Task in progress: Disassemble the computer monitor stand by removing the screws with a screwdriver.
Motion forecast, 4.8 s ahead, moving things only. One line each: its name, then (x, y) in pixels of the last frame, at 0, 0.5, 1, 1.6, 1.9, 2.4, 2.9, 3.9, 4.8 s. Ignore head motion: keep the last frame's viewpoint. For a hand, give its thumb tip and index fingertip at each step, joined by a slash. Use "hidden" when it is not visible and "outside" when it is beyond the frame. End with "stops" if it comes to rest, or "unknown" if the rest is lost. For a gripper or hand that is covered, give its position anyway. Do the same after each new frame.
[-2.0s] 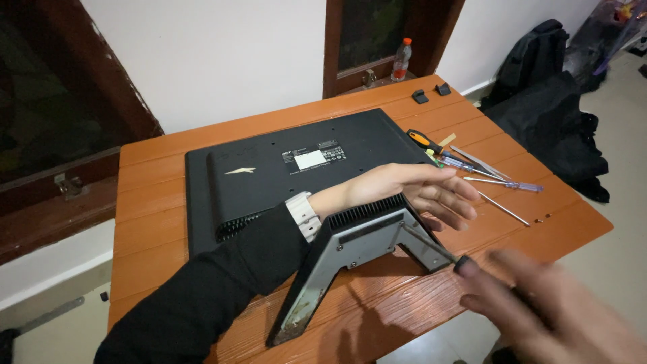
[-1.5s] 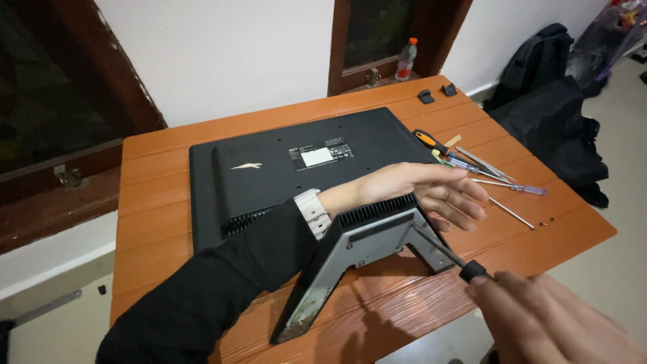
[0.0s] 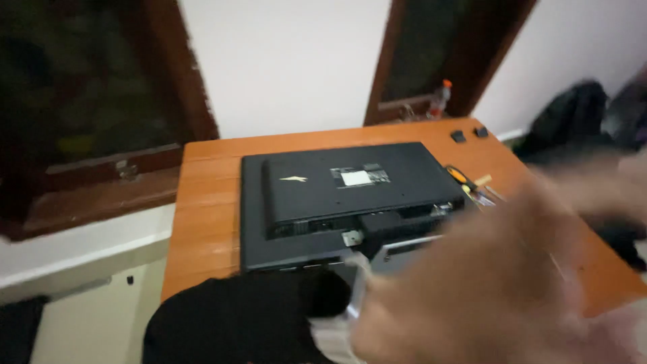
black-handled screwdriver: hidden (550, 312) (567, 321) (568, 333) (551, 334) (548, 337) (545, 337) hidden outside

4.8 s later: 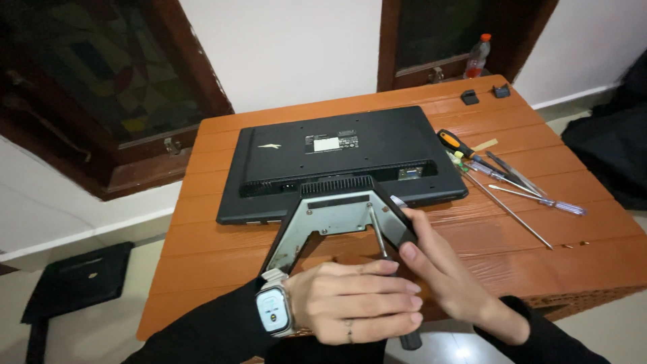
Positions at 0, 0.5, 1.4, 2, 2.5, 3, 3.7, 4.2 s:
black-handled screwdriver: (389, 263) (389, 256) (373, 253) (409, 268) (439, 264) (436, 263) (432, 260) (417, 256)
left hand: (398, 321)/(419, 319) (389, 299)/(396, 287) (378, 274)/(362, 269) (369, 224)/(333, 149) (368, 220)/(349, 176) (370, 222)/(348, 178) (369, 217)/(347, 180) (375, 220)/(347, 183)
right hand: (405, 245)/(389, 218) (406, 245)/(400, 210) (398, 327)/(429, 279) (410, 329)/(445, 329) (479, 322)/(494, 357) unknown

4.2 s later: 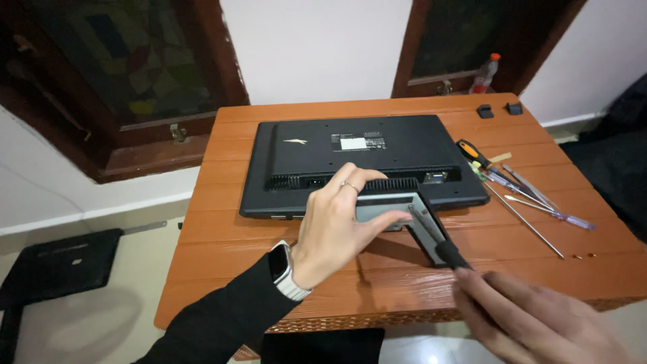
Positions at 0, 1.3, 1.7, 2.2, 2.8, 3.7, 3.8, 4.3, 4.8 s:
black-handled screwdriver: (451, 256) (432, 271) (470, 256) (443, 266) (447, 262) (451, 259) (446, 262) (466, 262) (453, 268)
left hand: (411, 218)/(384, 180) (408, 205)/(393, 179) (406, 203)/(393, 178) (406, 205)/(395, 182) (392, 214)/(394, 184) (407, 217)/(399, 185) (409, 217)/(400, 186) (410, 213)/(397, 184) (403, 208)/(393, 182)
right hand: (498, 327)/(457, 293) (439, 358)/(432, 319) (499, 308)/(498, 299) (457, 321)/(457, 334) (465, 327)/(459, 336) (441, 326)/(487, 331) (438, 325)/(469, 321) (497, 327)/(477, 291) (447, 323)/(476, 301)

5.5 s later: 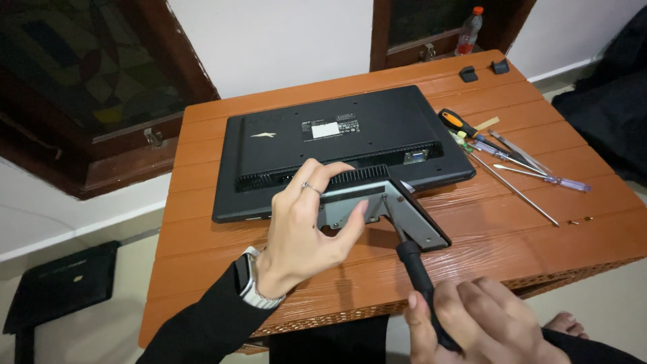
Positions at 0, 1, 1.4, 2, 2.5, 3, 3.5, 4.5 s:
black-handled screwdriver: (412, 261) (426, 251) (435, 247) (425, 252) (422, 263) (430, 258) (427, 254) (413, 261)
right hand: (418, 295)/(412, 300) (421, 288)/(450, 268) (440, 273)/(464, 259) (431, 288)/(443, 273) (428, 296)/(447, 273) (436, 304)/(446, 288) (407, 284)/(472, 275) (407, 304)/(433, 289)

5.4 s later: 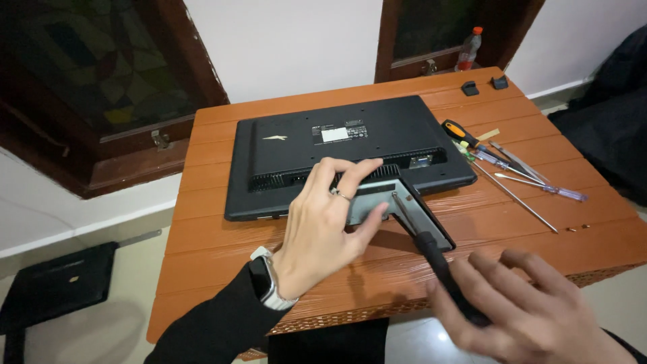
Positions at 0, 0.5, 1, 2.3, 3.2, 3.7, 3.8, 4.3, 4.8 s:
black-handled screwdriver: (430, 250) (428, 287) (417, 250) (432, 256) (406, 265) (399, 264) (394, 262) (415, 265) (416, 264)
left hand: (383, 201)/(374, 158) (417, 311)/(451, 288) (430, 284)/(443, 278) (461, 268)/(440, 276) (446, 268)/(423, 249) (452, 247)/(414, 236) (453, 241)/(409, 237) (436, 264)/(424, 245) (433, 255)/(420, 243)
right hand: (440, 291)/(438, 289) (457, 298)/(425, 316) (426, 236)/(424, 179) (424, 223)/(422, 214) (416, 227)/(415, 216) stops

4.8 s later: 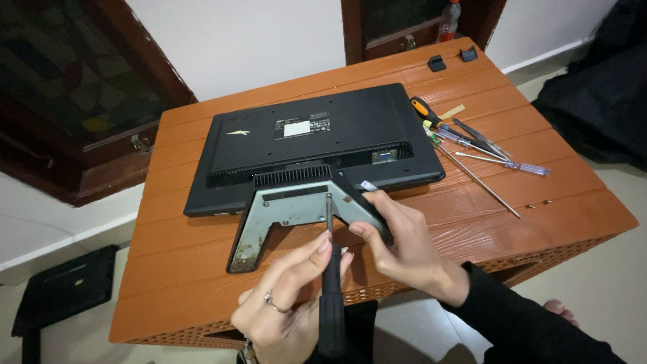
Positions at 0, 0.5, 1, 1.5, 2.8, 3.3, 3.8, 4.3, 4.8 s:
black-handled screwdriver: (332, 265) (333, 261) (309, 254) (324, 252) (311, 262) stops
left hand: (354, 254)/(332, 244) (358, 240)/(329, 250) (335, 225)/(313, 265) (354, 222)/(315, 263) unknown
right hand: (355, 222)/(357, 209) (356, 223)/(355, 209) (355, 223)/(354, 206) (356, 223)/(352, 205) (329, 225)/(316, 220) (323, 227)/(347, 183) (329, 228)/(343, 214) (328, 229)/(339, 210) (329, 228)/(340, 208)

